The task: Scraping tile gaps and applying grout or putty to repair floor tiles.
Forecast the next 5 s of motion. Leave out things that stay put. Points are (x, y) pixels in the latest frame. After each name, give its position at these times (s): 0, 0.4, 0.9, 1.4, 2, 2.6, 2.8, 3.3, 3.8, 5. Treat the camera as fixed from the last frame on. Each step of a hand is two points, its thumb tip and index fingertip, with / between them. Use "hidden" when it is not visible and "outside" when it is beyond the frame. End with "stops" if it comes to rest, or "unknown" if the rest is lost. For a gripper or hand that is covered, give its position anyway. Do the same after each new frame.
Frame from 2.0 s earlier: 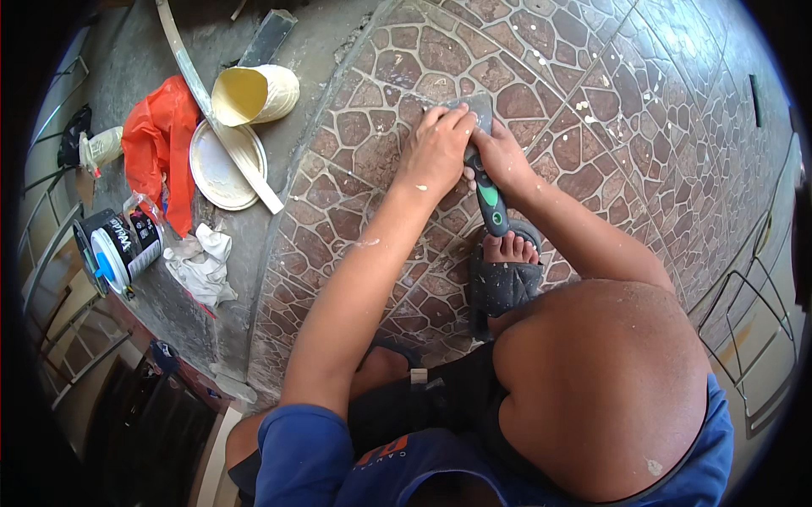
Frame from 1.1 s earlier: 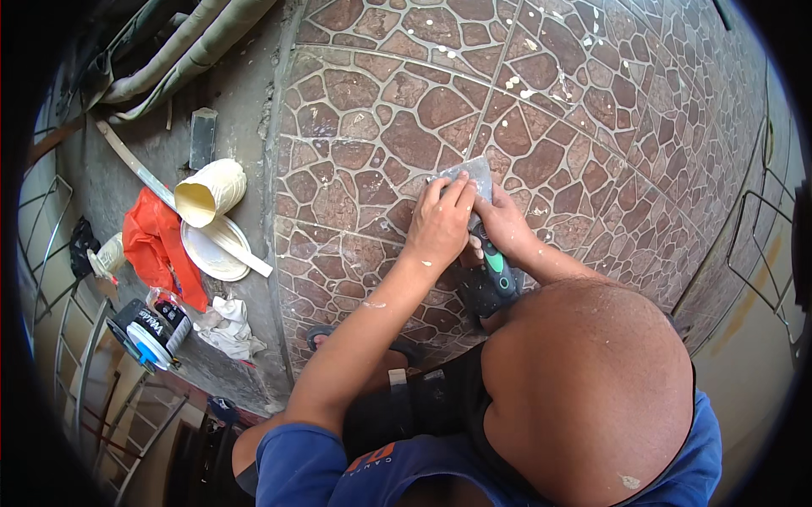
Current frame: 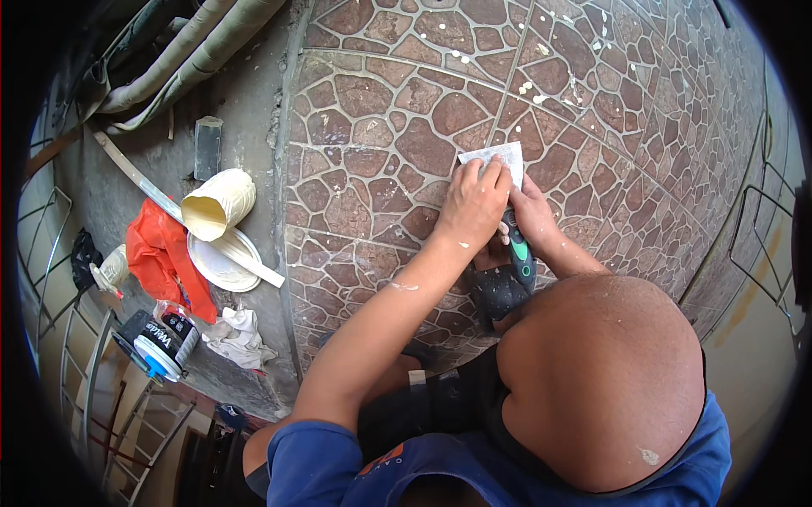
metal scraper with black and green handle: (506, 212) (517, 192) (518, 187) (523, 190) (511, 223) (518, 205) (516, 205) (509, 212) (507, 205) (533, 170)
left hand: (494, 189)/(502, 162) (504, 174)/(509, 153) (505, 166)/(508, 148) (503, 176)/(510, 154) (498, 209)/(506, 188) (494, 195)/(499, 165) (493, 194)/(498, 164) (486, 202)/(486, 174) (481, 198)/(485, 167) (516, 145)/(527, 126)
right hand: (502, 176)/(495, 165) (509, 165)/(497, 161) (512, 157)/(499, 155) (513, 159)/(501, 160) (509, 189)/(498, 188) (504, 175)/(496, 168) (502, 174)/(494, 166) (491, 184)/(484, 179) (490, 178)/(481, 178) (529, 128)/(518, 127)

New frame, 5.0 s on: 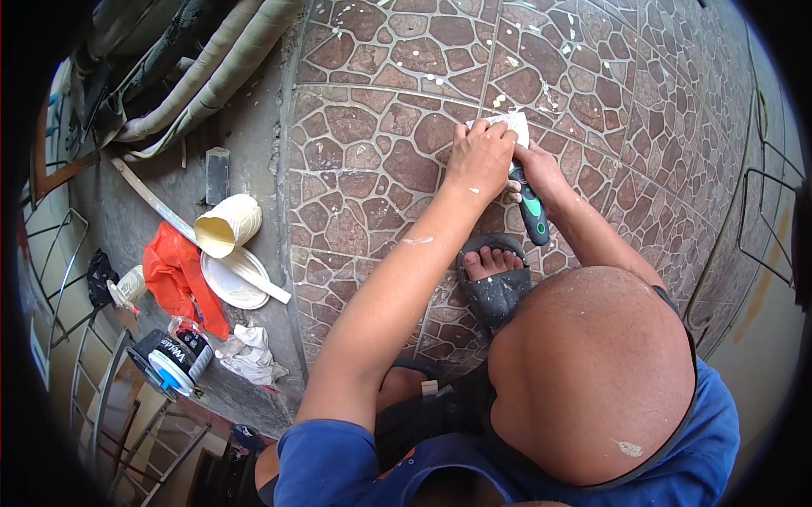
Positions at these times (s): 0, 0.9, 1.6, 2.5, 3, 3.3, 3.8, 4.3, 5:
metal scraper with black and green handle: (519, 179) (529, 171) (538, 167) (532, 170) (522, 159) (520, 156) (517, 154) (509, 193) (471, 146)
left hand: (500, 157)/(509, 137) (505, 154)/(512, 136) (513, 156)/(516, 138) (507, 165)/(508, 145) (496, 148)/(499, 134) (496, 148)/(502, 125) (491, 145)/(499, 123) (490, 184)/(496, 155) (442, 137)/(446, 106)
right hand: (510, 138)/(501, 139) (516, 138)/(507, 142) (521, 141)/(517, 144) (516, 149)/(512, 152) (502, 132)/(496, 138) (504, 129)/(499, 136) (500, 128)/(494, 136) (499, 160)/(492, 155) (447, 112)/(445, 123)

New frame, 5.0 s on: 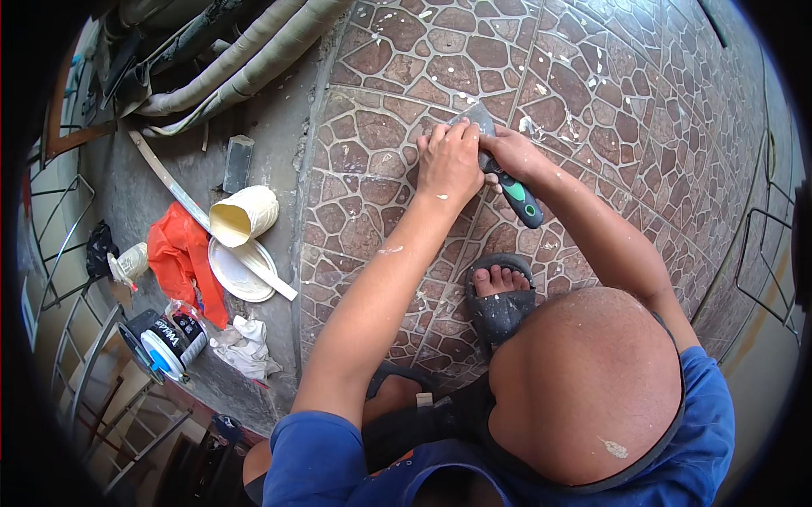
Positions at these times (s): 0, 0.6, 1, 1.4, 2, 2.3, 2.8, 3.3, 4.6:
metal scraper with black and green handle: (492, 167) (483, 154) (489, 147) (511, 150) (534, 131) (514, 121) (503, 151) (495, 151) (494, 149)
left hand: (466, 156)/(473, 126) (464, 148)/(466, 118) (470, 142)/(468, 114) (483, 154)/(479, 131) (512, 147)/(496, 126) (488, 133)/(475, 117) (465, 177)/(456, 141) (437, 177)/(425, 148) (433, 187)/(431, 182)
right hand: (474, 131)/(470, 142) (463, 124)/(466, 141) (467, 119)/(472, 139) (490, 132)/(498, 148) (507, 122)/(515, 134) (491, 116)/(493, 125) (487, 148)/(495, 133) (489, 147)/(497, 136) (488, 166)/(495, 128)

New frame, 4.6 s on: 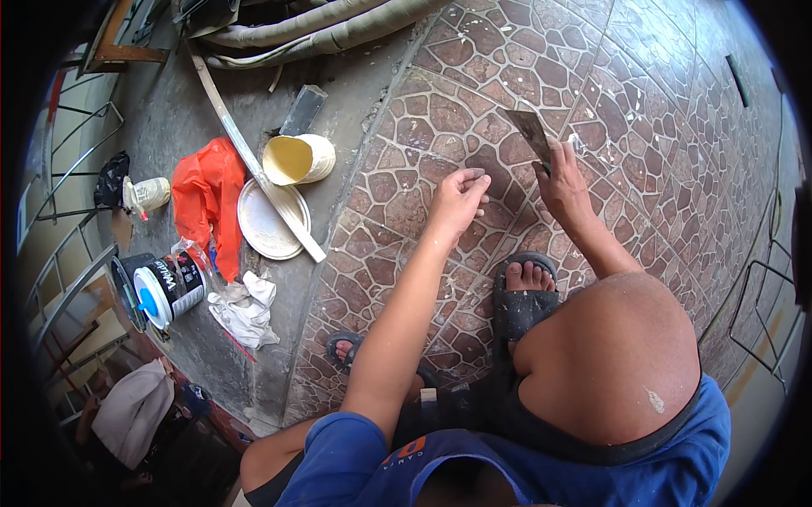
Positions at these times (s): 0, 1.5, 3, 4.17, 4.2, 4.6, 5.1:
metal scraper with black and green handle: (544, 156) (553, 158) (563, 143) (529, 137) (524, 135) (521, 134) (528, 141)
left hand: (487, 178)/(482, 175) (539, 151)/(542, 126) (551, 141)/(543, 116) (514, 131)/(517, 102) (513, 132)/(516, 101) (509, 132)/(515, 101) (517, 133)/(528, 105)
right hand: (537, 170)/(549, 138) (552, 148)/(543, 121) (558, 129)/(539, 107) (523, 115)/(516, 92) (523, 116)/(516, 97) (524, 115)/(514, 100) (531, 122)/(533, 104)

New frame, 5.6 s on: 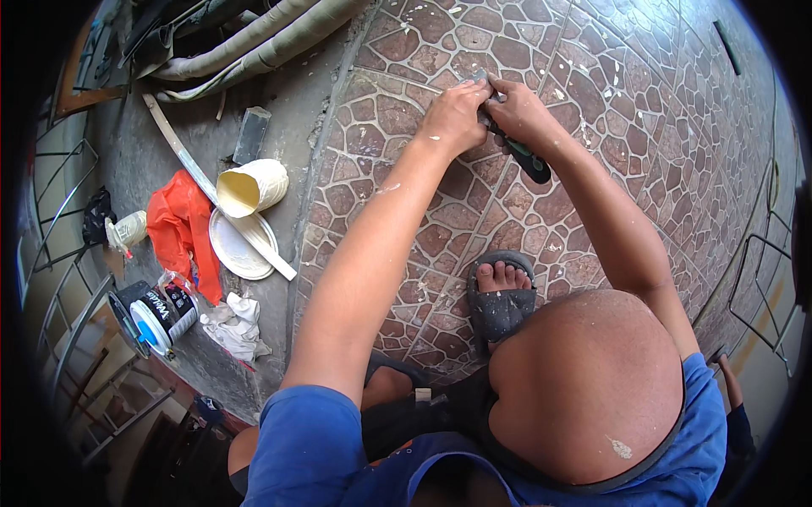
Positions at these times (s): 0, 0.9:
metal scraper with black and green handle: (490, 124) (504, 143)
left hand: (474, 112)/(486, 81) (490, 138)/(495, 108)
right hand: (491, 97)/(486, 86) (497, 121)/(493, 97)

